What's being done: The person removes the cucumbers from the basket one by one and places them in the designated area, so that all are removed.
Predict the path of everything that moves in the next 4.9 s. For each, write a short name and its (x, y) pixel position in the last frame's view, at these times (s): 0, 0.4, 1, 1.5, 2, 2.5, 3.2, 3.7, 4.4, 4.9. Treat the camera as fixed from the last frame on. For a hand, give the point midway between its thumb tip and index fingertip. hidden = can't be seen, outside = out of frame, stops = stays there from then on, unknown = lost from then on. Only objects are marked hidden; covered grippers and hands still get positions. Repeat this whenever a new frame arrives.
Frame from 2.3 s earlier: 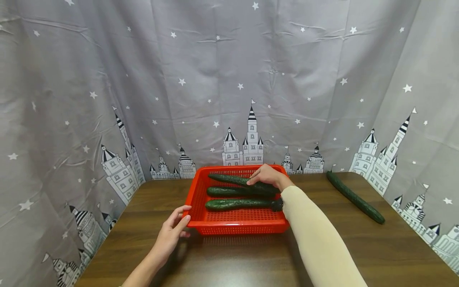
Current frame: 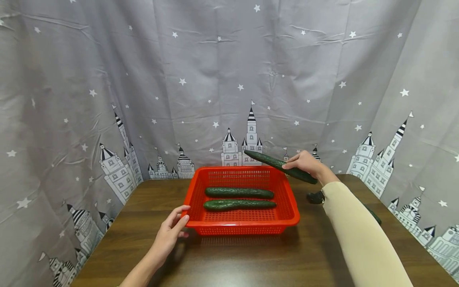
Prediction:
green cucumber: (280, 165) (291, 167) (304, 173) (311, 178) (318, 186) (325, 191) (331, 195) (333, 197) stops
right hand: (274, 166) (284, 167) (297, 173) (304, 179) (309, 187) (317, 192) (324, 195) (328, 200) stops

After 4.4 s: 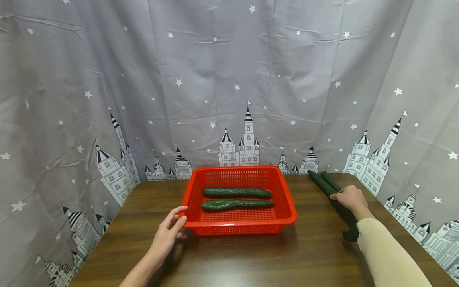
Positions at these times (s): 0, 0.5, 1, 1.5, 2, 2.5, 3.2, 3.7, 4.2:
right hand: (324, 198) (324, 199) (326, 200) (325, 195) (324, 193) (321, 187) (309, 178) (295, 170) (276, 165)

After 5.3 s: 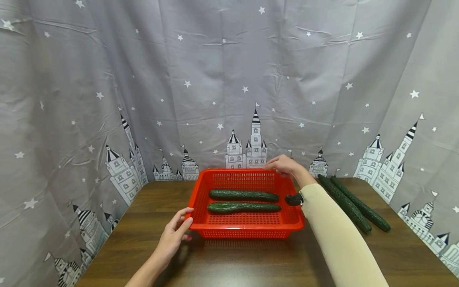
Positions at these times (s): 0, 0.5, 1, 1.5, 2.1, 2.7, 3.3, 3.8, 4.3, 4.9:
right hand: (255, 167) (245, 173) (242, 181) (241, 188) (243, 194) (243, 199) (241, 197) stops

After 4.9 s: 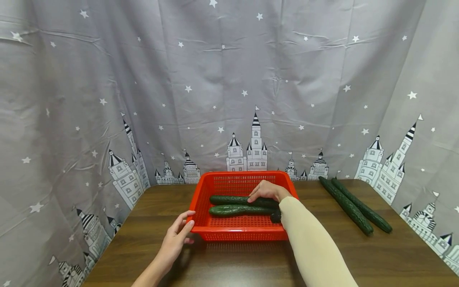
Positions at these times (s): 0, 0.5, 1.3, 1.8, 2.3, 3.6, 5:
green cucumber: (244, 201) (244, 200) (246, 194) (249, 186) (256, 179) (296, 171) (326, 190)
right hand: (240, 199) (239, 198) (240, 192) (243, 185) (250, 178) (284, 169) (316, 191)

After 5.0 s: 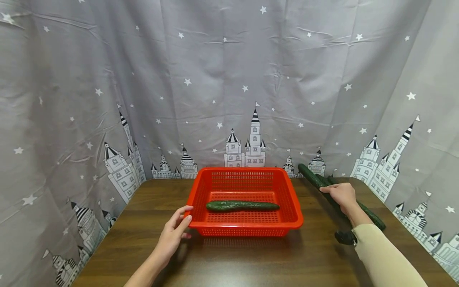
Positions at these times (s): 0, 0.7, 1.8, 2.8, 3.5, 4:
green cucumber: (323, 188) (325, 199) (326, 198) stops
right hand: (312, 189) (315, 202) (317, 198) (312, 187) (296, 173) (279, 166)

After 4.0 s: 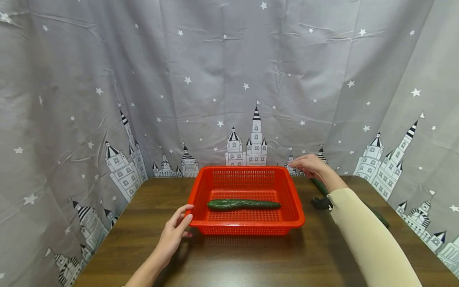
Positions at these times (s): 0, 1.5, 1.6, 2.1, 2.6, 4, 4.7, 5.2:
right hand: (280, 165) (241, 183) (241, 185) (239, 194) (239, 200) stops

